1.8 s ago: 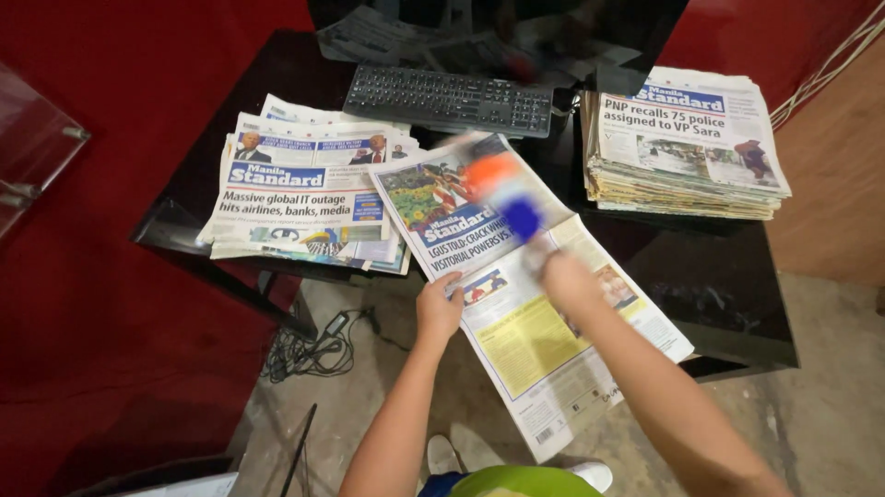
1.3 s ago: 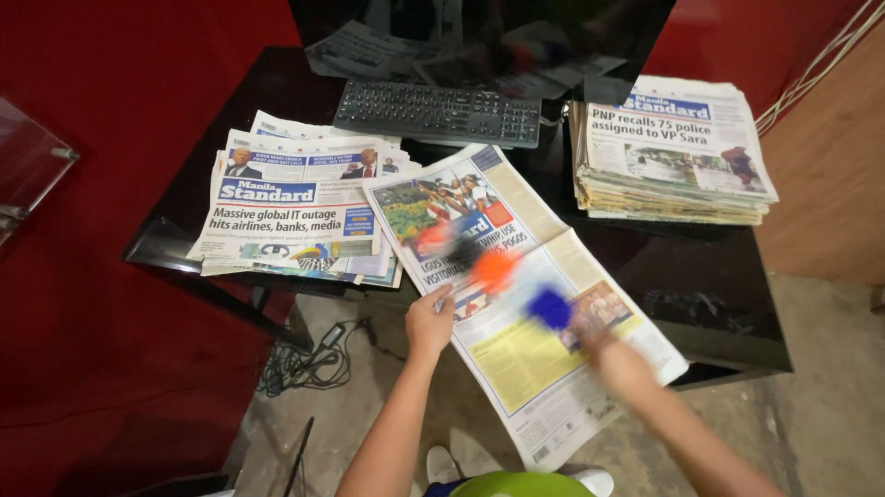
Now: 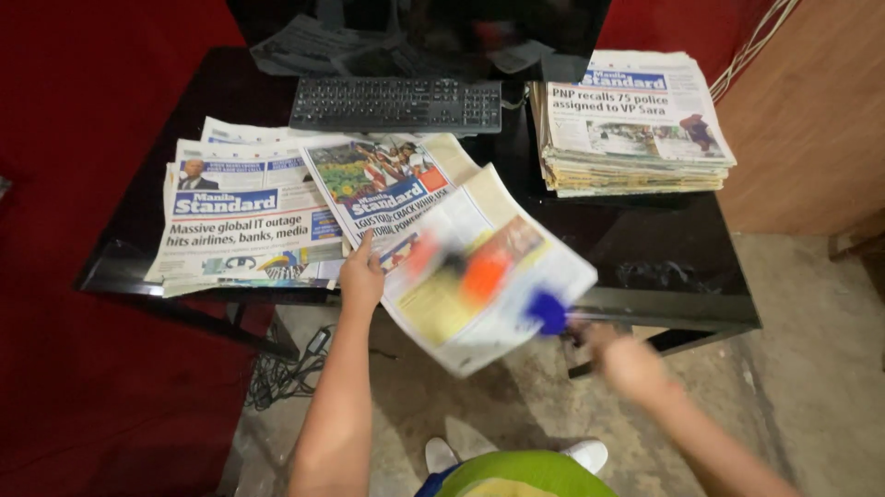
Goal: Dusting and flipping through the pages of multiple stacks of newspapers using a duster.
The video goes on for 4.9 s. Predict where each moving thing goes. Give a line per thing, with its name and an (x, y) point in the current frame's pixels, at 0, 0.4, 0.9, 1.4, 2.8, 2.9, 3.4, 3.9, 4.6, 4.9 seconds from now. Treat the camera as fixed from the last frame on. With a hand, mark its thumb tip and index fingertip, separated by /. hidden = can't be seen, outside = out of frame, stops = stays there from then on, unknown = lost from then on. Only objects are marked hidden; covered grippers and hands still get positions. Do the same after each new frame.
multicolored feather duster: (506, 290) (544, 248) (562, 204) (629, 208) (601, 254) (610, 252) (602, 257) (606, 252) (647, 265) (647, 272)
newspaper with yellow front-page panel: (440, 242) (440, 261) (461, 289) (479, 203) (475, 257) (477, 253) (476, 262) (482, 263) (407, 276) (414, 281)
left hand: (377, 259)/(373, 231) (380, 275)/(379, 246) (380, 299)/(405, 283) (388, 212)/(392, 186) (524, 405)/(525, 407) (522, 407)/(521, 407) (525, 423)/(512, 418) (401, 344)/(405, 347) (220, 408)/(232, 391) (252, 432)/(282, 391)
right hand: (598, 355)/(594, 350) (592, 318)/(607, 329) (560, 299)/(556, 304) (581, 303)/(580, 295) (567, 344)/(564, 367) (576, 342)/(565, 361) (578, 339)/(561, 359) (552, 339)/(558, 348) (580, 352)/(584, 358) (587, 364)/(586, 366)

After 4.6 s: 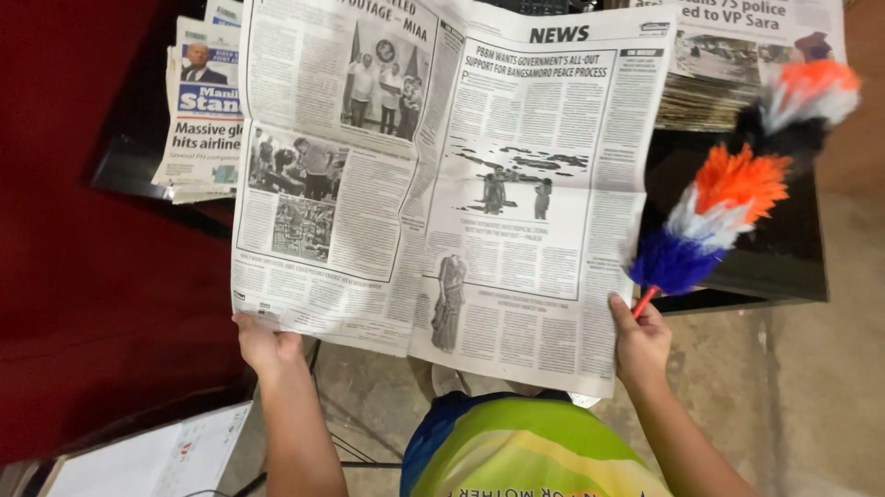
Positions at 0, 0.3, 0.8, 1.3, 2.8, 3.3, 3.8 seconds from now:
multicolored feather duster: (722, 207) (717, 215) (701, 193) (489, 148) (535, 116) (608, 121) (590, 90)
newspaper with yellow front-page panel: (436, 193) (442, 199) (459, 219) (422, 212) (424, 209) (425, 196) (397, 205)
left hand: (236, 312)/(248, 296) (269, 339)/(298, 300) (414, 347)/(411, 332) (399, 370)/(411, 355) (387, 357)/(409, 348) (385, 339)/(400, 326) (398, 346)/(395, 337)
right hand: (618, 296)/(620, 303) (623, 308)/(620, 310) (677, 281)/(669, 298) (564, 187)/(582, 194) (603, 198)/(613, 195) (633, 212)/(651, 218) (596, 196)/(604, 209)

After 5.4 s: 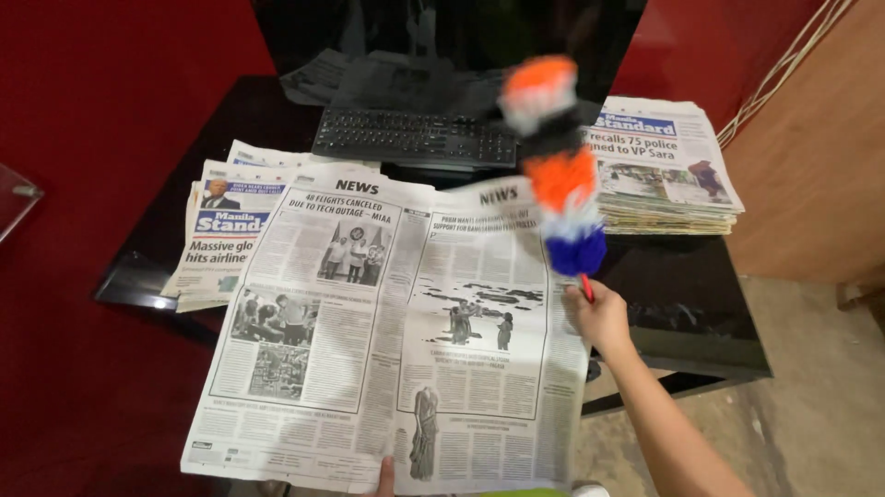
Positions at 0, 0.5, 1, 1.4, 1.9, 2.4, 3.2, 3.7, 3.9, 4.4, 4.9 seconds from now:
multicolored feather duster: (568, 207) (661, 126) (626, 196) (741, 173) (776, 144) (668, 173) (676, 177) (601, 249) (558, 304) (656, 251) (579, 272)
newspaper with yellow front-page panel: (394, 324) (417, 272) (432, 309) (462, 301) (461, 224) (453, 240) (455, 247) (455, 246) (454, 248) (462, 257) (434, 271)
right hand: (566, 293)/(570, 299) (628, 214)/(623, 235) (619, 289)/(616, 295) (674, 269)/(675, 278) (676, 231)/(680, 237) (620, 250)/(622, 254) (646, 249)/(647, 255) (656, 318)/(665, 319) (641, 335)/(643, 329) (632, 343)/(615, 344) (620, 350)/(622, 354)

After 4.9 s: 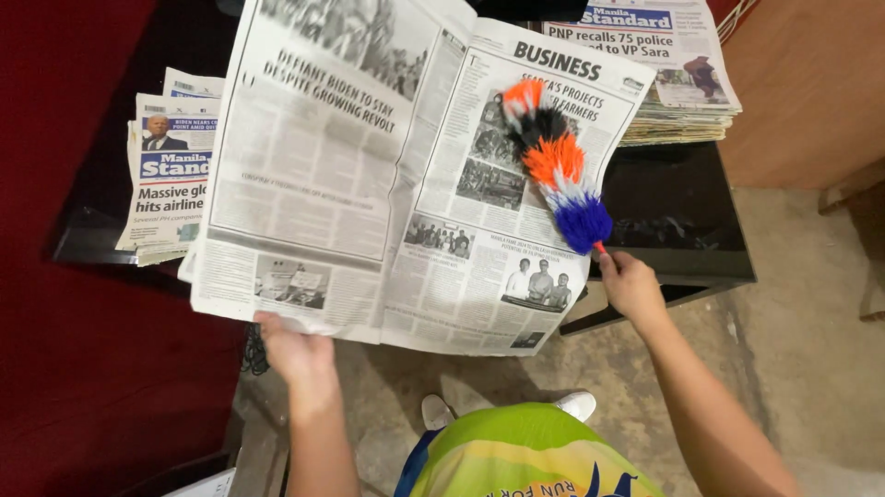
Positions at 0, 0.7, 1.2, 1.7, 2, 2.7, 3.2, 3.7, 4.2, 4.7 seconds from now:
multicolored feather duster: (563, 182) (448, 193) (435, 149) (446, 229) (508, 160) (583, 135) (586, 138) (577, 138) (591, 136) (593, 134)
left hand: (257, 307)/(261, 292) (286, 302)/(283, 303) (280, 304)/(281, 303) (285, 305)/(292, 309) (300, 312)/(295, 325) (403, 309)/(399, 310) (451, 360)/(430, 369) (528, 366)/(529, 359) (519, 348)/(527, 344) (520, 347)/(518, 331)
right hand: (601, 260)/(604, 264) (525, 235)/(537, 235) (497, 234)/(500, 230) (536, 247)/(544, 242) (556, 224)/(568, 232) (591, 227)/(609, 238) (585, 235)/(592, 244) (585, 234)/(591, 244) (593, 226)/(595, 245) (604, 214)/(604, 243)

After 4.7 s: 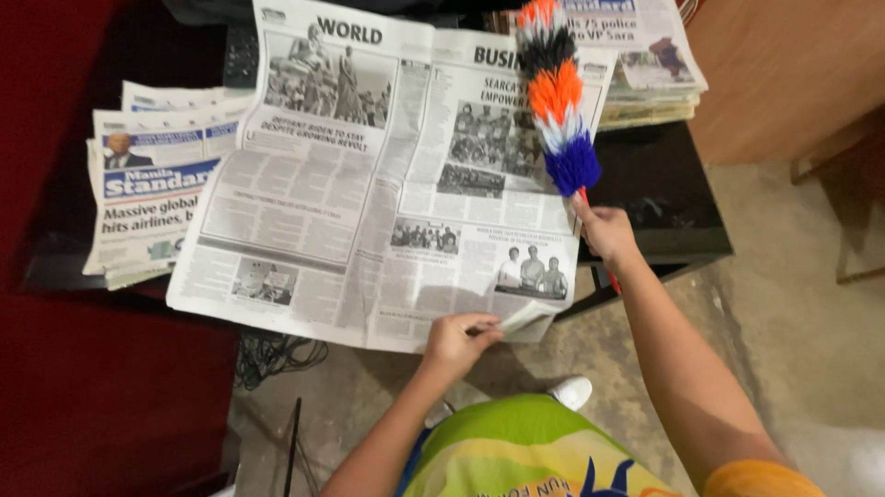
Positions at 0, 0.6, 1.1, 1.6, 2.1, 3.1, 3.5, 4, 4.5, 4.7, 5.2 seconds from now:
multicolored feather duster: (560, 119) (555, 120) (555, 120) (558, 119) (558, 120) (593, 226) (603, 192) (605, 195) (603, 194) (599, 191) (590, 194)
left hand: (502, 338)/(499, 323) (496, 331)/(491, 325) (495, 331)/(490, 325) (482, 300)/(475, 295) (478, 298)/(471, 292) (509, 305)/(506, 297) (520, 318)/(519, 302) (521, 319)/(522, 310) (525, 320)/(523, 307) (523, 321)/(522, 310) (522, 311)/(515, 299)
right hand: (577, 199)/(579, 227) (570, 196)/(574, 225) (570, 197)/(572, 223) (565, 213)/(572, 226) (566, 211)/(576, 226) (520, 315)/(529, 328) (527, 317)/(537, 310) (533, 317)/(539, 313) (537, 313)/(545, 311) (537, 312)/(539, 312) (525, 313)/(530, 313)

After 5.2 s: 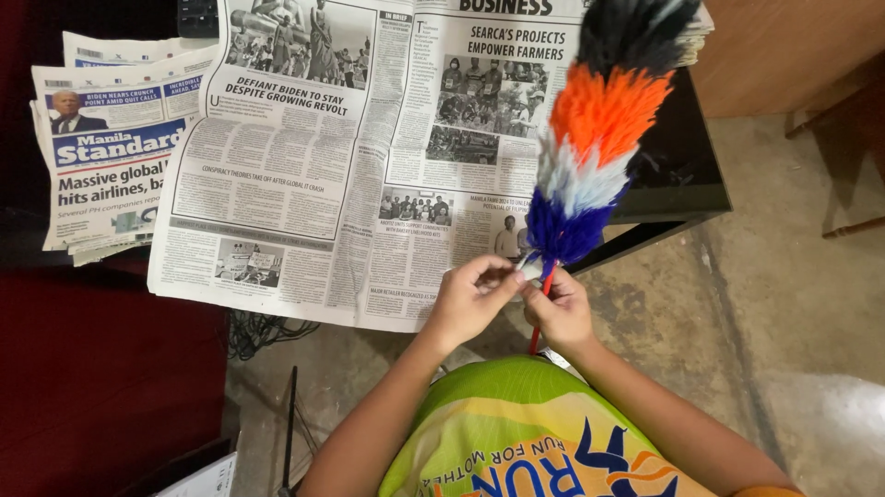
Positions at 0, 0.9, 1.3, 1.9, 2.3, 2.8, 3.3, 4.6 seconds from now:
multicolored feather duster: (592, 156) (625, 197) (625, 206) (643, 214) (755, 211) (486, 181) (497, 159) (469, 226)
newspaper with yellow front-page panel: (371, 149) (371, 164) (371, 165) (372, 172) (374, 177) (371, 178) (379, 176) (382, 166)
left hand: (518, 281)/(511, 268) (175, 320)/(185, 291) (175, 328)/(168, 331) (262, 358)/(291, 344) (382, 330)/(364, 312) (356, 331)/(360, 317) (354, 334)/(368, 325) (365, 324)/(378, 315)
right hand: (521, 283)/(526, 282) (553, 302)/(567, 309) (556, 306)/(568, 311) (574, 318)/(576, 317) (646, 274)/(617, 271) (556, 265)/(552, 245) (546, 266)/(540, 239) (553, 273)/(544, 255)

